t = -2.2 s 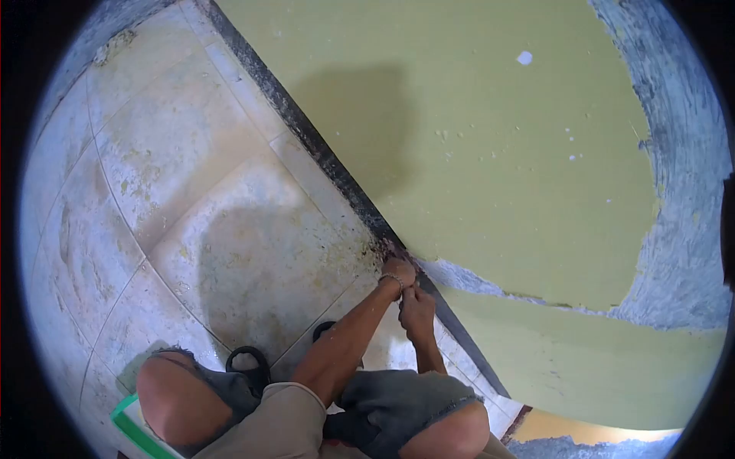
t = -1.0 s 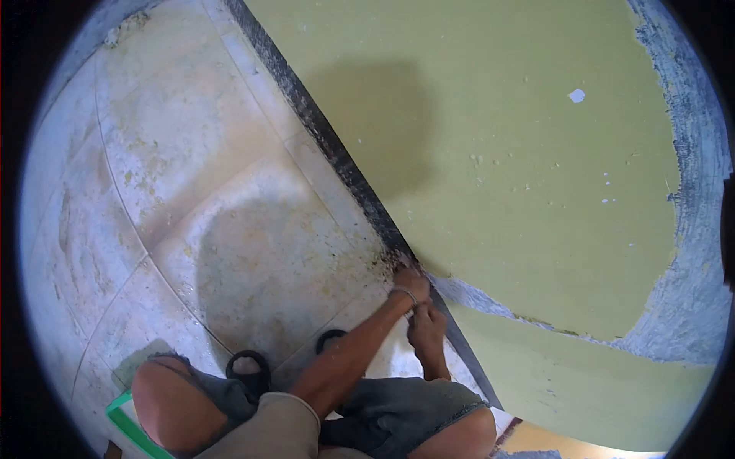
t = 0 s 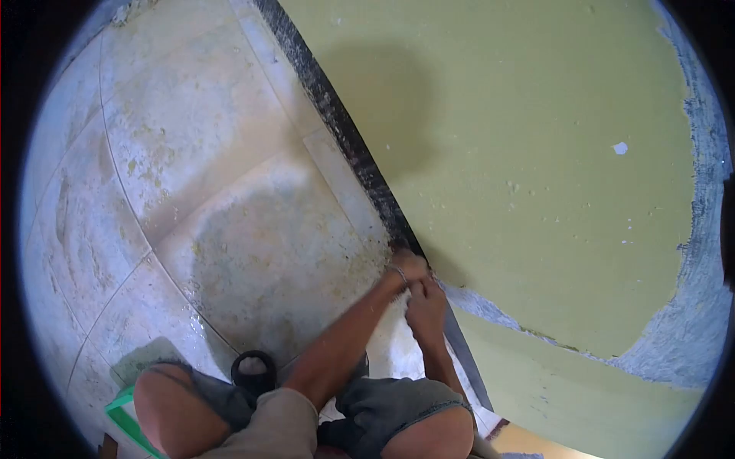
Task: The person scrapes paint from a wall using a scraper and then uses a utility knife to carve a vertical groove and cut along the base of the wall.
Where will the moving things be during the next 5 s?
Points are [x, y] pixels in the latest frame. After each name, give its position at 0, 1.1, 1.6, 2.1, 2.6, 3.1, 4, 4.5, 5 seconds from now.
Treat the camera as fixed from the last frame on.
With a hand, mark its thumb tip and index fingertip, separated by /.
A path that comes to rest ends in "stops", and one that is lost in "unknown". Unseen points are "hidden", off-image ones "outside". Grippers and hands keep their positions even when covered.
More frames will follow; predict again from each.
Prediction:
yellow-handled scraper: [413, 273] [407, 257] [402, 248] [437, 317] [402, 254] [337, 139] [399, 235] [427, 302] [429, 313]
left hand: [419, 279]/[414, 276] [412, 250]/[407, 250] [409, 247]/[404, 244] [456, 298]/[431, 308] [372, 161]/[339, 163] [199, 136]/[185, 155] [238, 137]/[233, 139] [193, 131]/[186, 137] [262, 149]/[261, 143]
right hand: [416, 281]/[410, 281] [409, 270]/[403, 266] [411, 258]/[400, 260] [437, 328]/[438, 319] [448, 338]/[447, 336] [362, 142]/[359, 139] [413, 253]/[408, 237] [428, 315]/[429, 303] [427, 319]/[429, 308]

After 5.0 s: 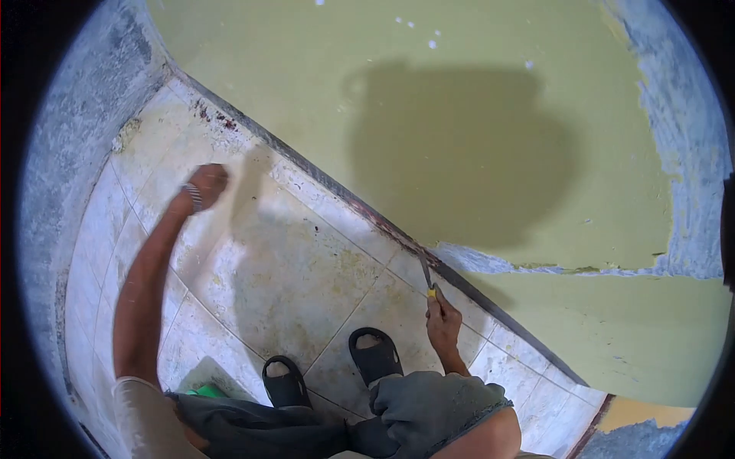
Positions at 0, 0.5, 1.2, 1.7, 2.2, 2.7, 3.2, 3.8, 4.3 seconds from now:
yellow-handled scraper: [430, 287] [462, 325] [474, 306] [475, 313] [438, 292] [430, 278] [420, 268] [432, 276] [427, 270]
left hand: [224, 192]/[223, 188] [429, 288]/[420, 288] [496, 331]/[465, 303] [483, 320]/[468, 295] [446, 291]/[435, 275] [437, 280]/[432, 278] [433, 273]/[427, 276] [440, 276]/[435, 279] [435, 276]/[432, 272]
right hand: [428, 294]/[431, 281] [462, 340]/[461, 330] [481, 356]/[480, 348] [475, 340]/[477, 327] [445, 316]/[442, 300] [442, 303]/[441, 287] [434, 296]/[434, 281] [443, 303]/[444, 287] [440, 301]/[442, 285]

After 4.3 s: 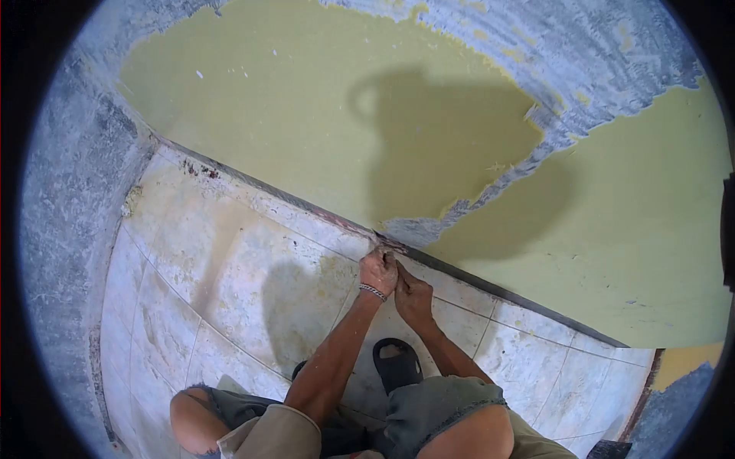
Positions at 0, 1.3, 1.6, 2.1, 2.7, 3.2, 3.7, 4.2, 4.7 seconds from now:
yellow-handled scraper: [387, 255] [393, 262] [395, 263] [417, 273] [415, 272] [406, 269] [399, 262] stops
left hand: [397, 259]/[394, 257] [393, 261]/[390, 259] [394, 261]/[390, 261] [423, 272]/[417, 272] [418, 272]/[413, 271] [409, 265]/[404, 265] [401, 257]/[398, 252] [398, 255]/[394, 253] [390, 250]/[386, 250]
right hand: [405, 281]/[405, 266] [399, 282]/[399, 265] [400, 284]/[401, 268] [429, 297]/[430, 282] [427, 296]/[428, 282] [418, 289]/[417, 275] [415, 282]/[415, 266] [408, 284]/[410, 269] [398, 275]/[401, 261]

